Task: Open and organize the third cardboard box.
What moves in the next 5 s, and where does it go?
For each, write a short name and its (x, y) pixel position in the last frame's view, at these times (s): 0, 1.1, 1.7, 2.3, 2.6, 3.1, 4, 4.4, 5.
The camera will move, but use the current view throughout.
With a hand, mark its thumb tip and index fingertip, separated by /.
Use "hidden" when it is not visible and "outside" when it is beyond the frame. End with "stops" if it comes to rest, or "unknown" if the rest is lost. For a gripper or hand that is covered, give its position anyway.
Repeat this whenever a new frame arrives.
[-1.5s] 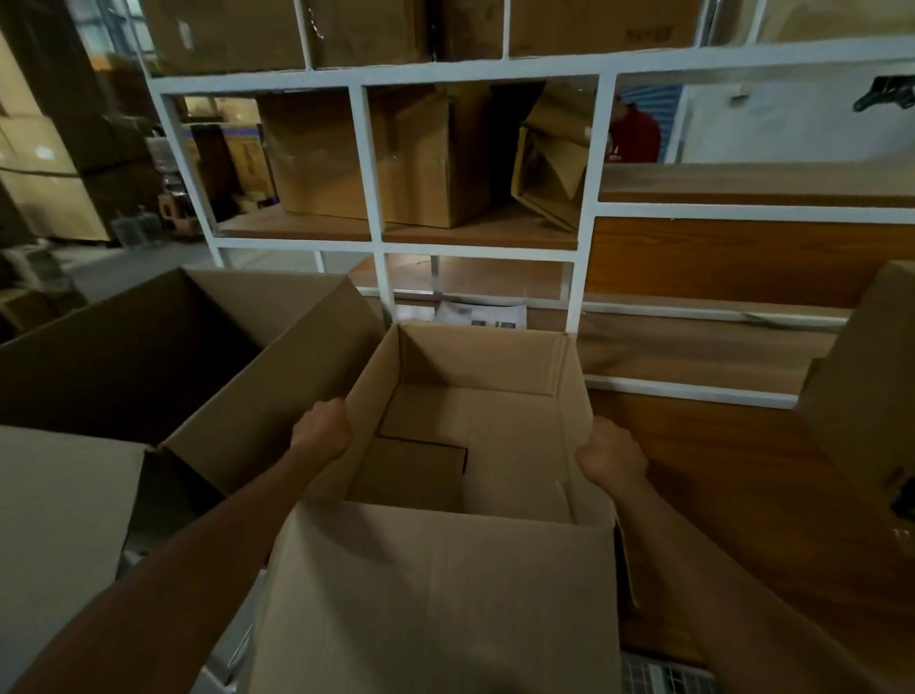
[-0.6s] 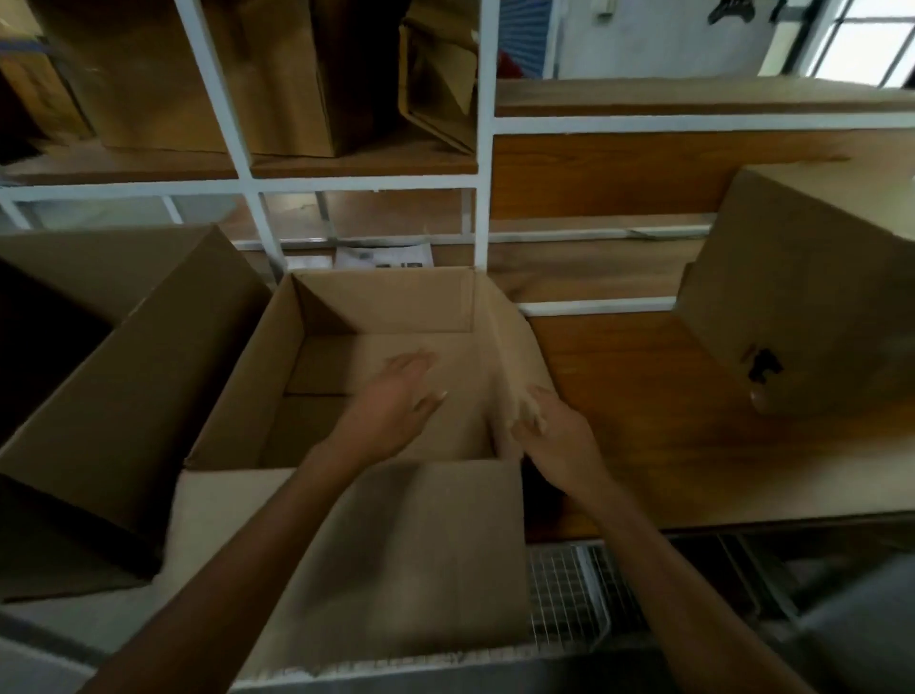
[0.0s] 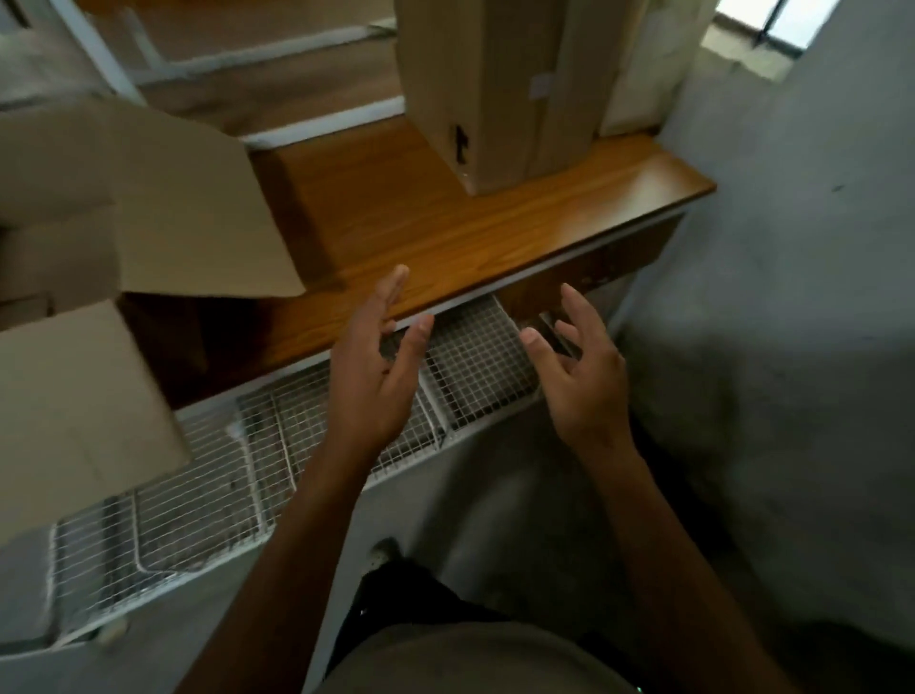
tall brown cardboard box: (508, 86) (508, 86) (475, 63) (473, 44) (442, 35) (430, 14) (507, 99) (547, 108) (555, 112)
left hand: (426, 313)/(404, 262) outside outside outside outside outside (435, 19)/(483, 35) outside outside
right hand: (530, 329)/(569, 281) outside outside outside outside outside (626, 105)/(645, 35) outside outside

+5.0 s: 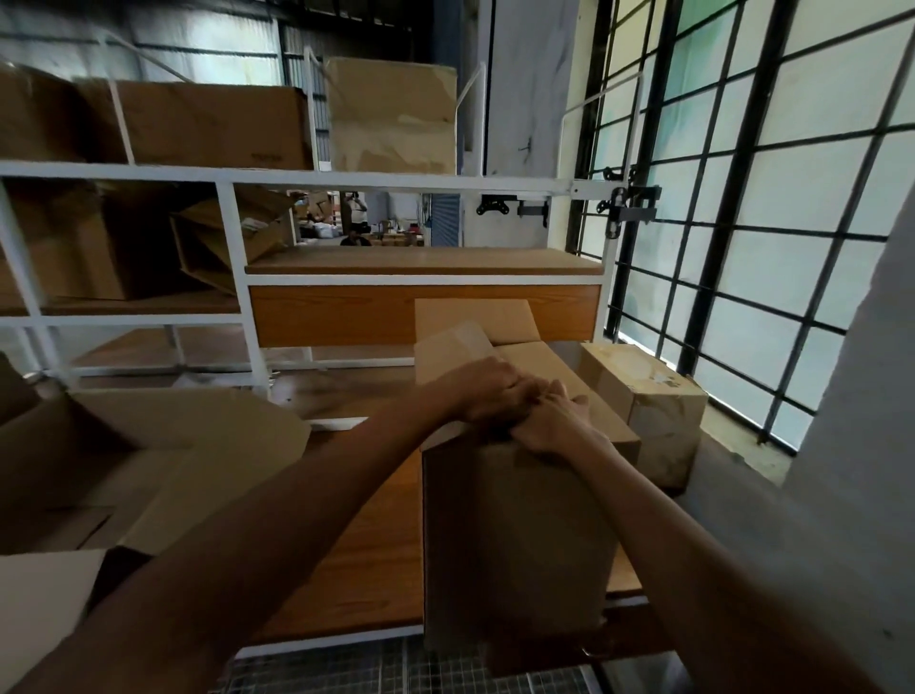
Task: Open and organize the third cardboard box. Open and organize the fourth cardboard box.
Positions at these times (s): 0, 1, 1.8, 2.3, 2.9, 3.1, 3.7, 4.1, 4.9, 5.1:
tall brown cardboard box: (515, 479) (515, 472) (504, 479) (500, 468) (363, 446) (338, 439) stops
left hand: (540, 382)/(534, 398) (414, 372)/(413, 378) (459, 418)/(443, 400) (422, 416)/(431, 410) (272, 397)/(278, 402) (232, 396)/(232, 397) (352, 360)/(349, 350) (553, 592)/(543, 549) (627, 481)/(607, 462) (632, 415)/(613, 401)
right hand: (502, 420)/(502, 395) (485, 394)/(513, 363) (540, 434)/(532, 396) (604, 426)/(601, 418) (396, 376)/(419, 366) (355, 369)/(385, 356) (434, 394)/(450, 373) (620, 618)/(621, 579) (722, 497)/(713, 486) (712, 436)/(705, 429)

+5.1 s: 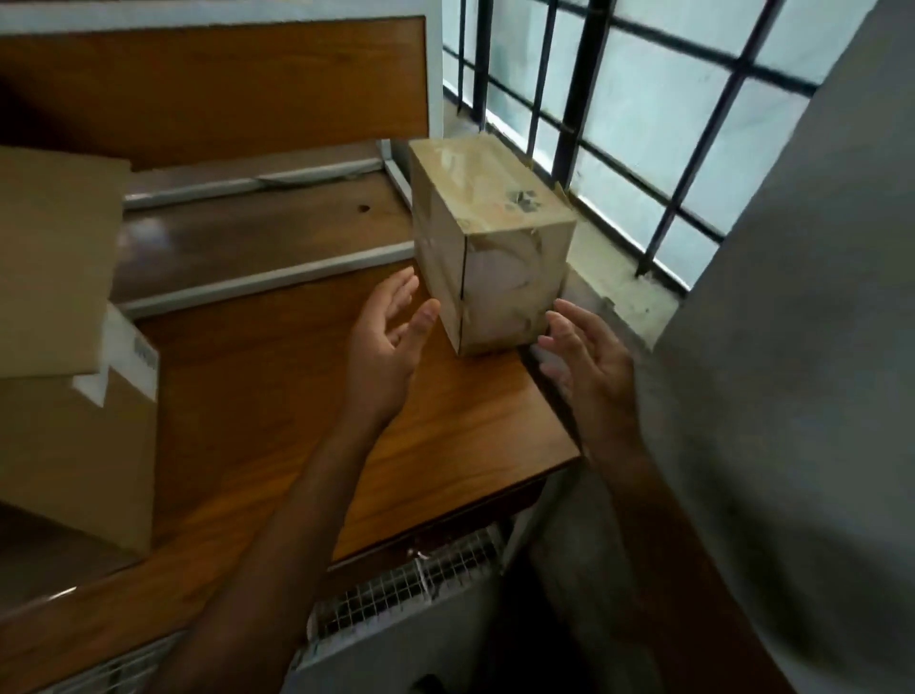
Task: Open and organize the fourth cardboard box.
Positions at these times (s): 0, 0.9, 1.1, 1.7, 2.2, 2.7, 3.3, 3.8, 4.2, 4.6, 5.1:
small pale cardboard box: (489, 243) (474, 230) (432, 253) (384, 321) (384, 335) (398, 362) (397, 335) (394, 332) (394, 331) (386, 321) (376, 319)
left hand: (431, 298)/(410, 267) (439, 202)/(452, 204) (372, 255)/(392, 255) (290, 320)/(291, 315) (264, 272)/(301, 285) (394, 378)/(373, 341) (375, 288)/(356, 259) (354, 235)/(333, 225) (354, 223)/(346, 229) (378, 237)/(362, 252) (328, 323)/(308, 293)
right hand: (558, 320)/(554, 301) (527, 196)/(513, 193) (484, 188)/(457, 198) (357, 324)/(371, 292) (372, 275)/(387, 274) (403, 369)/(411, 369) (403, 283)/(400, 257) (388, 225)/(396, 231) (386, 222)/(398, 230) (385, 254)/(397, 256) (376, 313)/(406, 274)

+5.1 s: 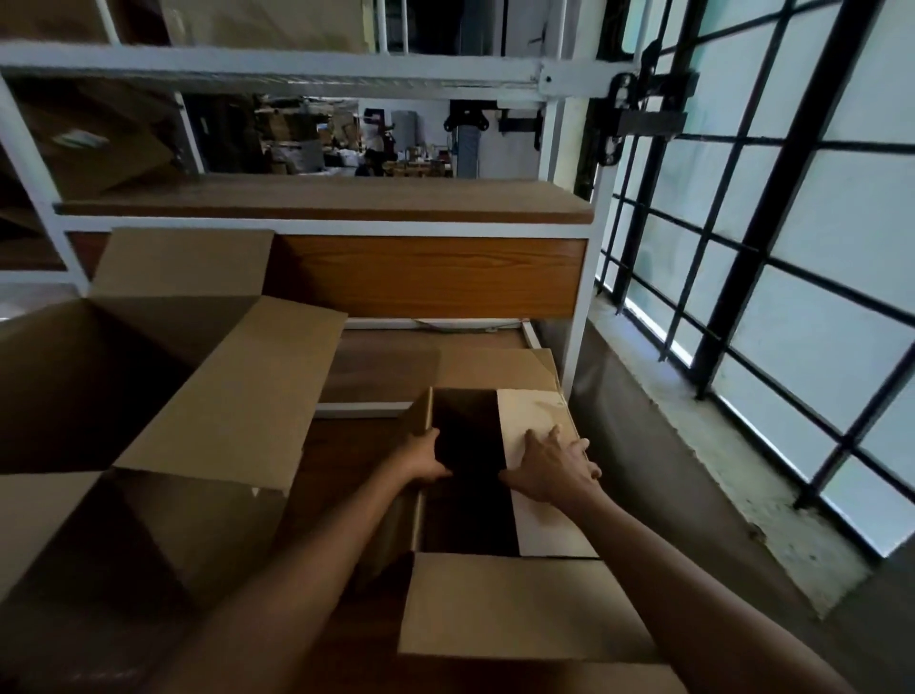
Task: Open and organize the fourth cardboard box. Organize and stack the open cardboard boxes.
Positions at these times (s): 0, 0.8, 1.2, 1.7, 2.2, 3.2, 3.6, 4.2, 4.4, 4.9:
small pale cardboard box: (493, 479) (498, 485) (503, 484) (493, 510) (496, 513) (411, 582) stops
left hand: (449, 470)/(437, 436) (430, 463)/(440, 447) (453, 468)/(446, 440) (460, 582)/(447, 490) (470, 568)/(427, 506) unknown
right hand: (497, 476)/(531, 442) (593, 472)/(578, 509) (546, 482)/(563, 447) (544, 581)/(547, 485) (545, 572)/(555, 533) outside unknown

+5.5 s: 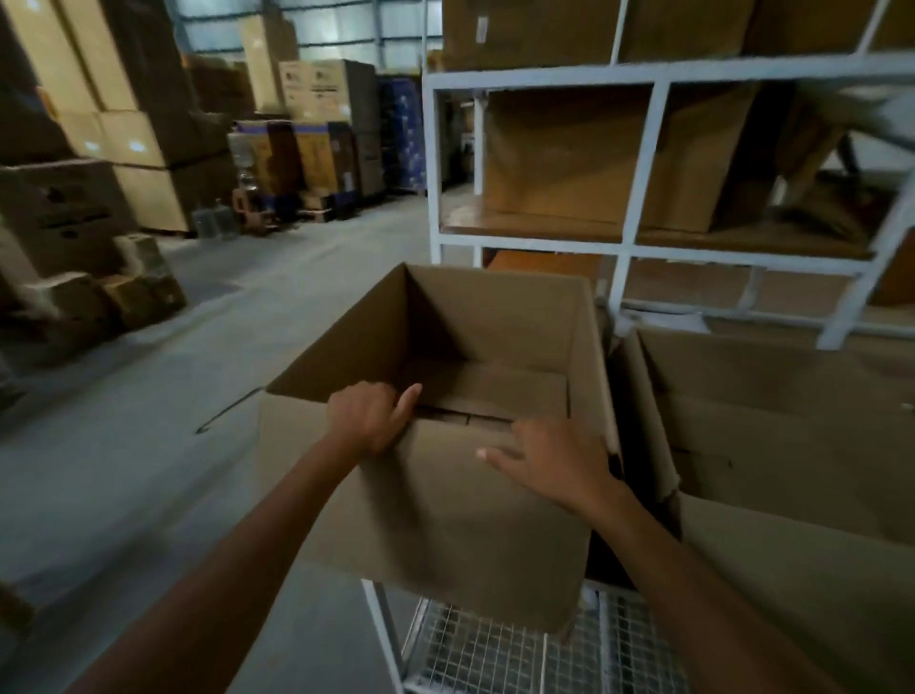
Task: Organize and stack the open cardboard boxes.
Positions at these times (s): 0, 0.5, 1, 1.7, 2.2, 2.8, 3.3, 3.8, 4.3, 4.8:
shallow open cardboard box: (786, 465) (786, 465) (786, 465) (786, 465) (786, 465) (769, 487) (758, 488) (883, 554) (870, 479) (685, 310)
left hand: (416, 383)/(392, 414) (397, 377)/(370, 417) (392, 383)/(388, 400) outside/(575, 618) outside/(770, 683) (716, 453)/(689, 431) (689, 494)/(673, 488) (874, 576)/(849, 575) (819, 506)/(726, 424) (455, 290)/(425, 184)
right hand: (482, 446)/(513, 441) (462, 433)/(495, 422) (466, 425)/(506, 424) outside outside outside outside outside outside outside

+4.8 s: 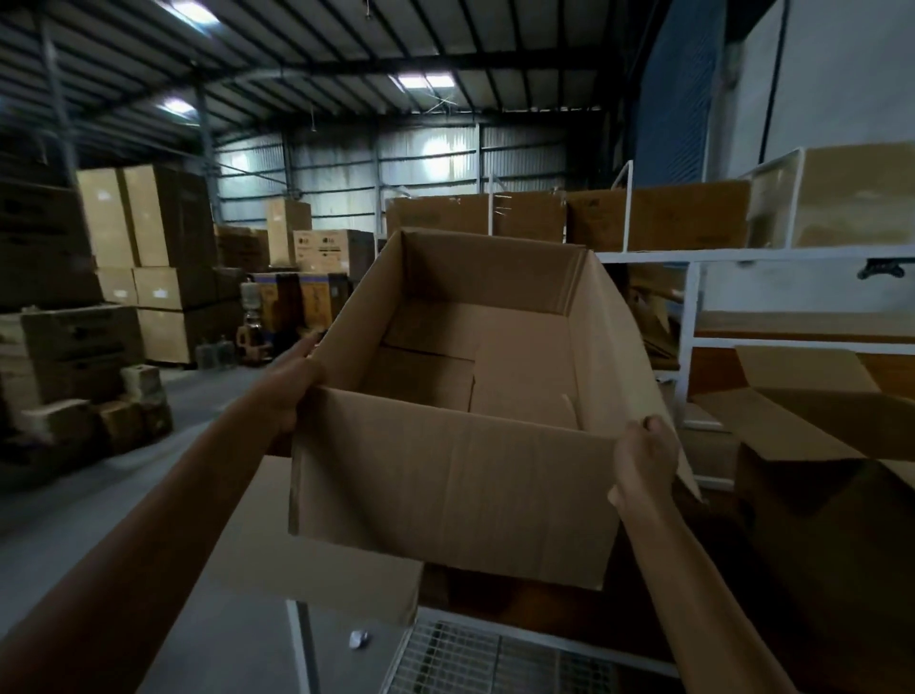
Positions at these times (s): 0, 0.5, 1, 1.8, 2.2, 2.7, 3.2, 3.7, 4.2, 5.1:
shallow open cardboard box: (472, 386) (370, 368) (359, 352) (338, 390) (323, 394) (328, 400) (346, 412) (341, 435) (312, 435) (302, 410)
left hand: (328, 368)/(322, 327) (245, 344)/(253, 328) (253, 329)/(260, 321) (252, 370)/(260, 366) (245, 370)/(252, 370) (247, 364)/(252, 369) (273, 407)/(273, 407) (268, 437)/(270, 427) (280, 445)/(290, 450) (270, 421)/(287, 417)
right hand: (641, 432)/(630, 432) (487, 378)/(487, 377) (443, 357)/(466, 340) (402, 382)/(415, 368) (391, 377)/(405, 368) (397, 380)/(388, 391) (399, 407)/(410, 411) (396, 443)/(409, 451) (289, 451)/(317, 444) (308, 424)/(314, 427)

